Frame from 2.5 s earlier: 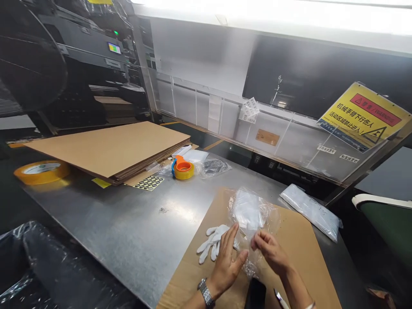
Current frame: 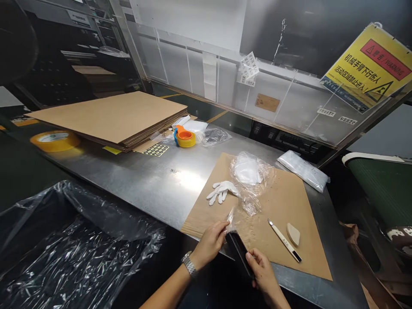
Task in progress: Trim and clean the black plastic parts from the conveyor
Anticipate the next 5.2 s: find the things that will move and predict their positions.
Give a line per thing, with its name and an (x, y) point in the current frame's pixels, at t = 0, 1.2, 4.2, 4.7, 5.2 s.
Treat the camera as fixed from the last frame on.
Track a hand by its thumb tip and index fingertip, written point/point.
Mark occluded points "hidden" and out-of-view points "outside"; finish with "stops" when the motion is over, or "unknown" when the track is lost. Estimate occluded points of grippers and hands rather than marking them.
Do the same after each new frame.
small clear plastic bag: (230, 220) (212, 223) hidden hidden hidden
black plastic part: (240, 255) (223, 246) hidden hidden hidden
black plastic part: hidden hidden outside outside (267, 233)
left hand: (227, 230)/(233, 226) (208, 234)/(214, 232) unknown
right hand: (246, 251)/(245, 263) (230, 243)/(230, 253) outside outside (280, 234)/(282, 226)

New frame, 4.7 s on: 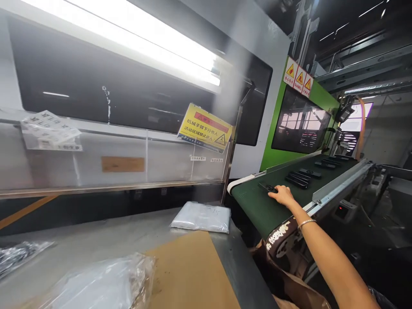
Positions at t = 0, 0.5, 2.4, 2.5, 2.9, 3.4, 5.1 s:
black plastic part: (270, 189) outside hidden hidden hidden hidden hidden
right hand: (272, 189)/(273, 189) outside unknown

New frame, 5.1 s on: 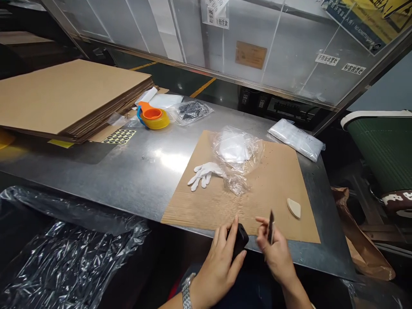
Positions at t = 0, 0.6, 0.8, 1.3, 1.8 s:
black plastic part: (238, 242) (235, 258) (231, 272) (225, 256) (227, 242)
utility knife: hidden (267, 247) (267, 250) (266, 244) (268, 258)
left hand: (241, 250)/(237, 218) (242, 268)/(245, 236) (240, 261)/(248, 254) (223, 229)/(240, 247) (221, 222)/(234, 233)

